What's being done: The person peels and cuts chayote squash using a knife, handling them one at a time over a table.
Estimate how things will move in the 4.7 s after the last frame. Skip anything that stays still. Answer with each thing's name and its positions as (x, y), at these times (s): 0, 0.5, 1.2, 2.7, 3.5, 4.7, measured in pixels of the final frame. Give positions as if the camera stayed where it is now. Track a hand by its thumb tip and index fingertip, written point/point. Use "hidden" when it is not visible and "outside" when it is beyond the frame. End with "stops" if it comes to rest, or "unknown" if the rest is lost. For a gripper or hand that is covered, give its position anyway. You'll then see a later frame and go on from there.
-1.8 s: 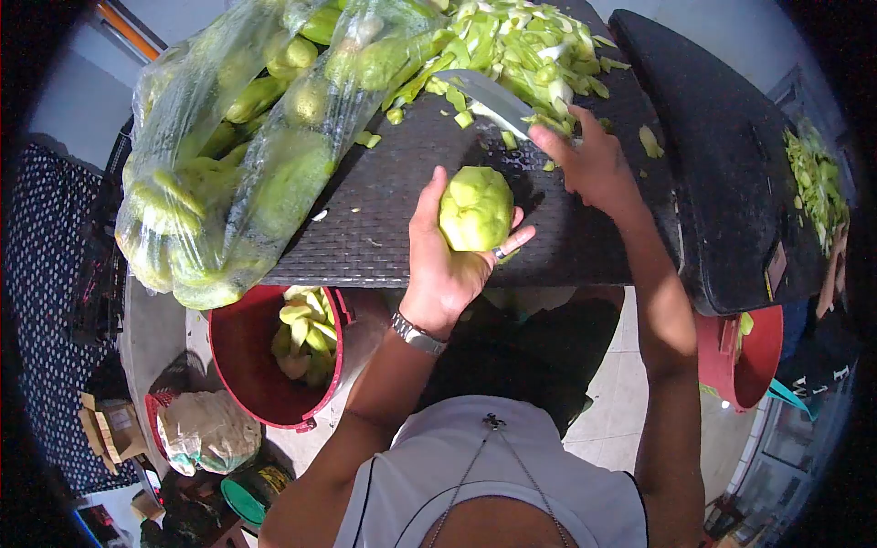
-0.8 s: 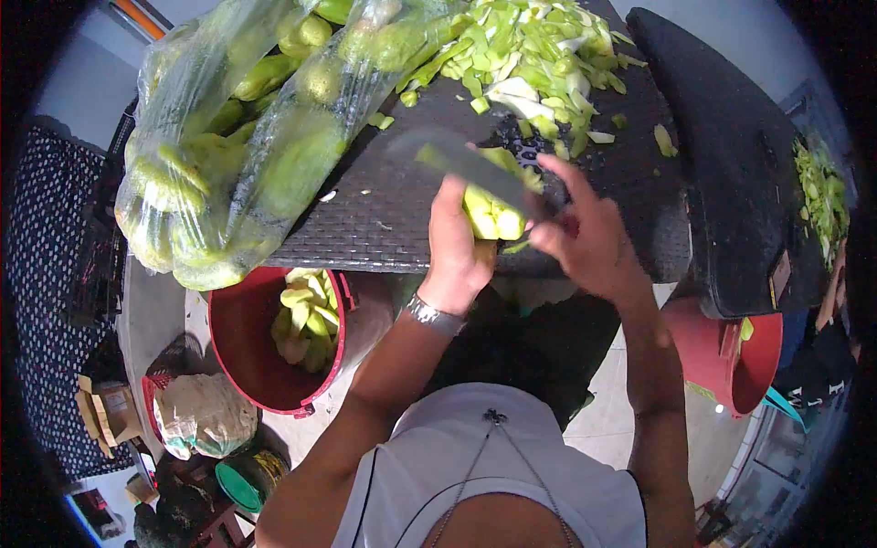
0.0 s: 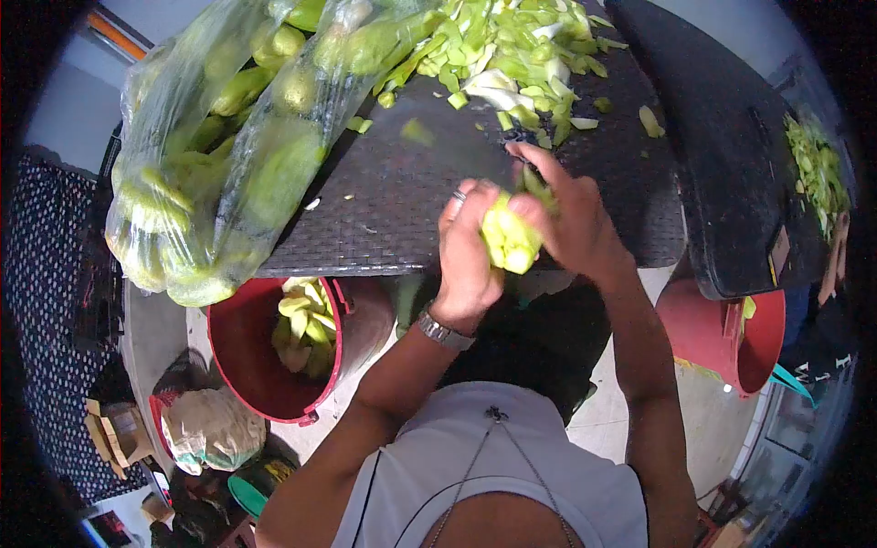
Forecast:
large kitchen knife with red handle: (480, 162) (469, 168) (466, 151) (515, 97) (447, 204) (437, 188)
peeled green chayote: (510, 230) (484, 210) (472, 188) (477, 182) (488, 173) (476, 170)
left hand: (468, 178)/(495, 172) (451, 150)/(488, 155) (431, 141)/(472, 140) (429, 139)/(473, 141) (453, 146)/(469, 146) (431, 145)/(441, 137)
right hand: (506, 209)/(523, 142) (511, 213)/(535, 149) (504, 210)/(535, 136) (539, 92)/(545, 100) (482, 242)/(524, 152) (483, 241)/(520, 148)

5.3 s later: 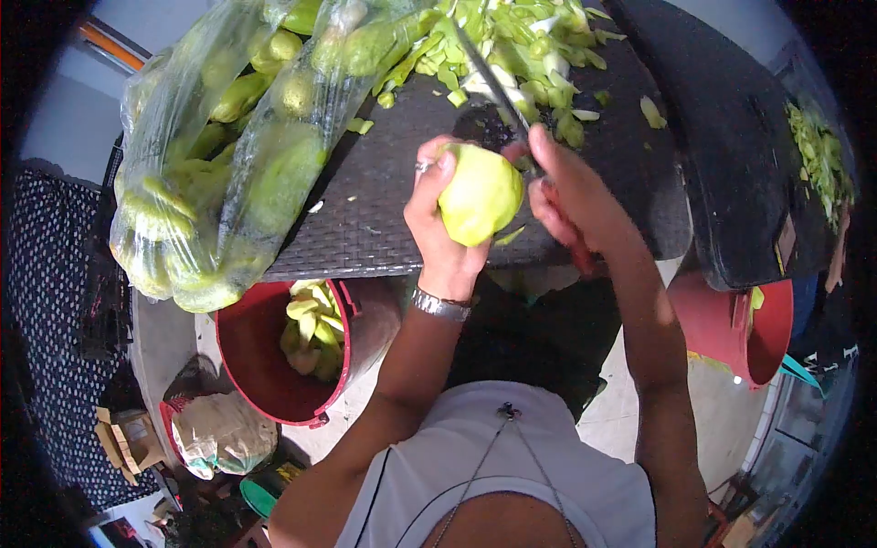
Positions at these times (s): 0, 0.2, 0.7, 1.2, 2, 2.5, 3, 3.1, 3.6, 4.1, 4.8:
large kitchen knife with red handle: (507, 110) (495, 102) (445, 196) (465, 182) (516, 82) (459, 158) (464, 140) (504, 102) (528, 76) (528, 91) (528, 89)
peeled green chayote: (481, 193) (471, 171) (486, 165) (488, 180) (472, 169) (486, 148) (475, 178) (492, 179) (464, 153) (477, 152) (474, 151)
left hand: (431, 153)/(453, 141) (422, 133)/(461, 128) (435, 139)/(471, 135) (448, 158)/(466, 145) (412, 129)/(465, 126) (434, 141)/(468, 126) (440, 150)/(465, 136) (446, 152)/(472, 138) (400, 124)/(458, 119) (453, 140)/(474, 118) (444, 126)/(475, 123)
right hand: (526, 145)/(515, 162) (511, 148)/(532, 120) (485, 243)/(533, 144) (501, 232)/(529, 159) (520, 107)/(540, 99) (489, 217)/(527, 135) (501, 196)/(519, 152) (516, 163)/(522, 147) (548, 77)/(542, 101) (551, 106)/(552, 116) (553, 111)/(548, 88)

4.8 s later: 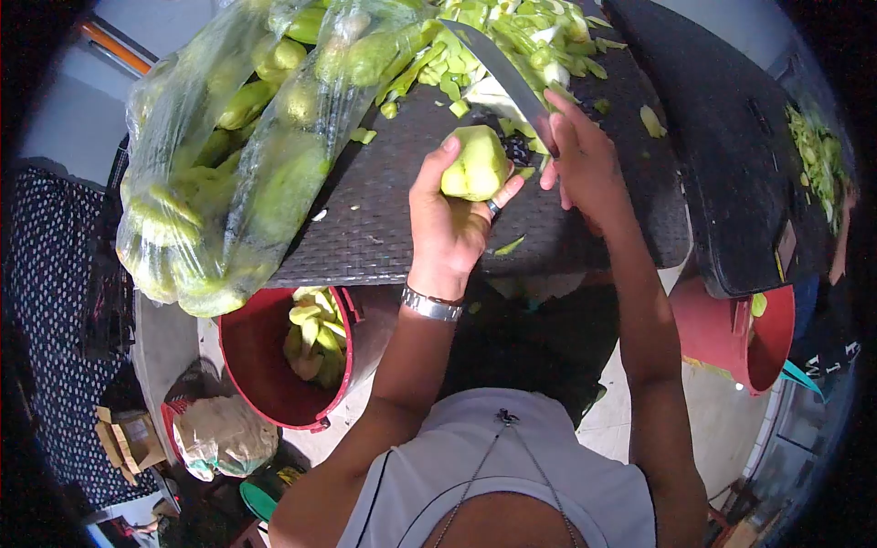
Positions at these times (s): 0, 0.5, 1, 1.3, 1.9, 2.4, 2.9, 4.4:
large kitchen knife with red handle: (528, 101) (456, 186) (466, 184) (475, 181) (515, 98) (461, 179) (473, 157) (463, 185)
peeled green chayote: (474, 163) (487, 162) (489, 175) (488, 194) (472, 162) (482, 166) (482, 201) (489, 169)
left hand: (444, 139)/(475, 135) (446, 159)/(479, 151) (439, 166)/(486, 151) (442, 183)/(490, 154) (435, 144)/(465, 132) (432, 160)/(458, 142) (451, 187)/(462, 146) (432, 184)/(470, 159)
right hand: (551, 122)/(548, 100) (479, 241)/(527, 139) (500, 241)/(525, 145) (510, 236)/(529, 154) (521, 131)/(540, 122) (493, 235)/(522, 145) (513, 209)/(521, 157) (492, 240)/(531, 150)

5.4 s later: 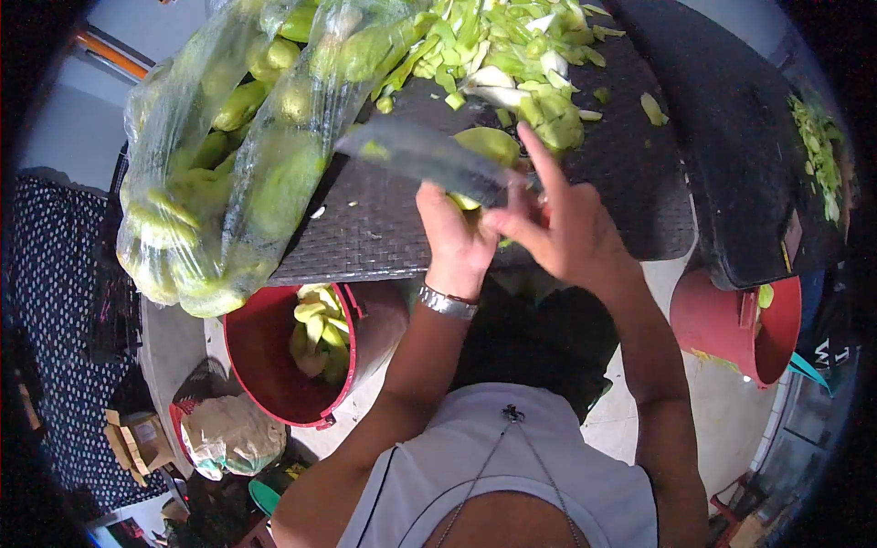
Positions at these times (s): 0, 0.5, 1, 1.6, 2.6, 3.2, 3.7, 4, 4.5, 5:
large kitchen knife with red handle: (459, 167) (463, 169) (457, 164) (449, 177) (451, 178) (470, 171) (515, 116) (496, 128) (551, 91) (512, 121)
peeled green chayote: (484, 153) (492, 164) (484, 181) (474, 174) (486, 161) (488, 210) (477, 171) (483, 165) (505, 194) (501, 200)
left hand: (438, 153)/(469, 136) (446, 160)/(475, 146) (442, 166)/(466, 149) (425, 168)/(446, 144) (433, 155)/(473, 139) (458, 187)/(484, 160) (427, 143)/(476, 139) (434, 144)/(492, 135) (454, 151)/(504, 152) (459, 160)/(511, 159)
right hand: (500, 208)/(532, 126) (497, 219)/(524, 134) (499, 215)/(520, 142) (487, 235)/(509, 148) (487, 233)/(526, 138) (513, 232)/(529, 164) (552, 143)/(540, 150) (489, 212)/(519, 155) (558, 168)/(564, 134) (541, 159)/(565, 130)

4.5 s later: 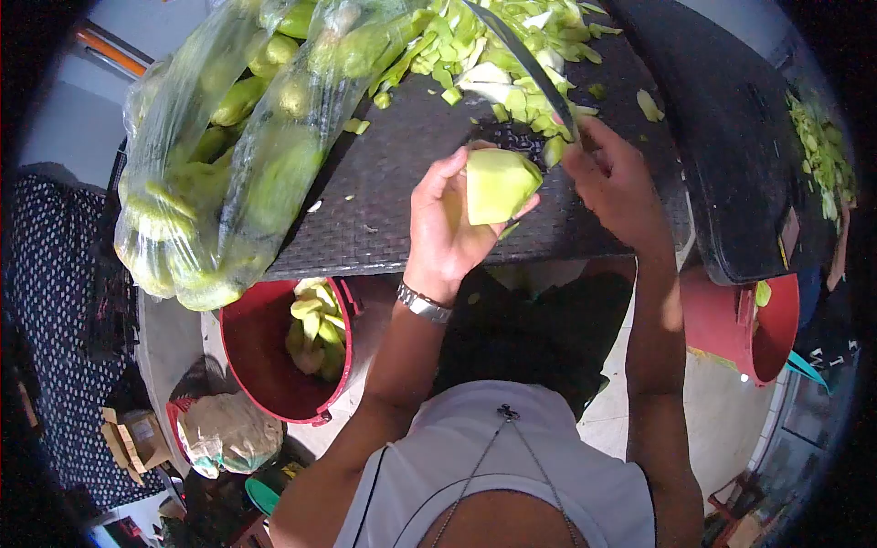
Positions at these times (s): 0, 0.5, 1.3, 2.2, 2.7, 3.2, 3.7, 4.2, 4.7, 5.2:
large kitchen knife with red handle: (545, 85) (507, 114) (481, 165) (471, 188) (518, 97) (455, 211) (469, 212) (476, 152) (552, 85) (571, 70)
peeled green chayote: (500, 186) (497, 192) (501, 228) (489, 220) (461, 177) (492, 176) (507, 185) (466, 182) (461, 201) (460, 200)
left hand: (450, 143)/(499, 145) (455, 152)/(507, 152) (454, 177)/(510, 160) (516, 247)/(476, 160) (400, 146)/(466, 138) (458, 148)/(502, 152) (458, 161)/(506, 159) (428, 144)/(471, 141) (395, 163)/(509, 147) (411, 153)/(481, 162)
right hand: (553, 159)/(559, 127) (536, 151)/(560, 123) (517, 223)/(536, 157) (517, 224)/(536, 176) (541, 105)/(545, 97) (489, 257)/(521, 139) (516, 248)/(534, 138) (511, 195)/(535, 138) (557, 154)/(555, 137) (590, 74)/(557, 83)

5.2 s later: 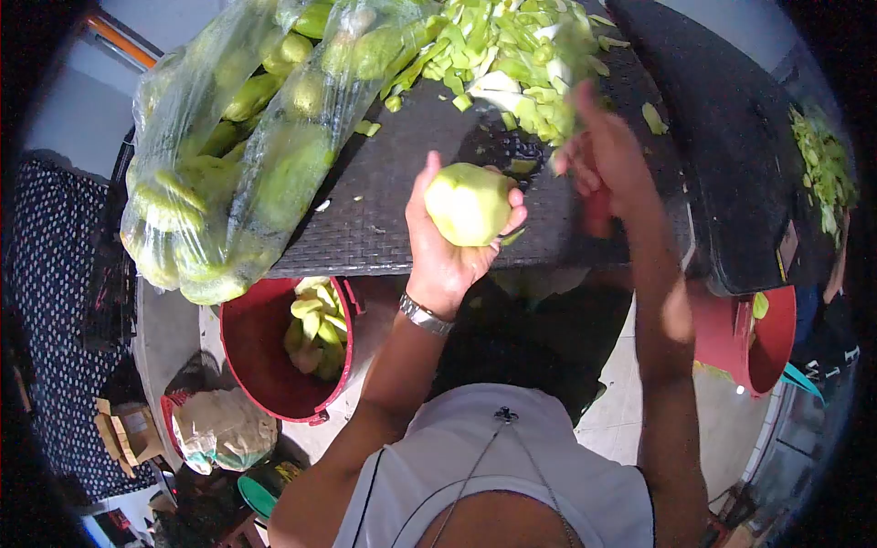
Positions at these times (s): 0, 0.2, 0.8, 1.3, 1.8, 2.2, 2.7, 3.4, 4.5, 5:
large kitchen knife with red handle: (581, 82) (567, 98) (523, 143) (515, 160) (524, 166) (517, 150) (502, 164) (513, 162) (506, 177) (567, 100)
peeled green chayote: (469, 204) (457, 197) (480, 181) (488, 189) (491, 197) (498, 183) (493, 185) (493, 185) (479, 184) (451, 192)
left hand: (423, 157)/(492, 169) (406, 158)/(466, 164) (439, 149)/(485, 145) (449, 149)/(502, 152) (464, 159)/(496, 162) (460, 148)/(467, 156) (506, 141)/(482, 137) (515, 142)/(493, 137) (498, 188)/(464, 163) (445, 174)/(459, 162)
right hand: (600, 87)/(567, 94) (565, 127)/(570, 128) (542, 217)/(537, 212) (530, 239)/(536, 230) (537, 234)/(540, 232) (541, 211)/(547, 202) (531, 182)/(535, 158) (534, 186)/(529, 153) (532, 202)/(540, 202) (586, 144)/(585, 130)

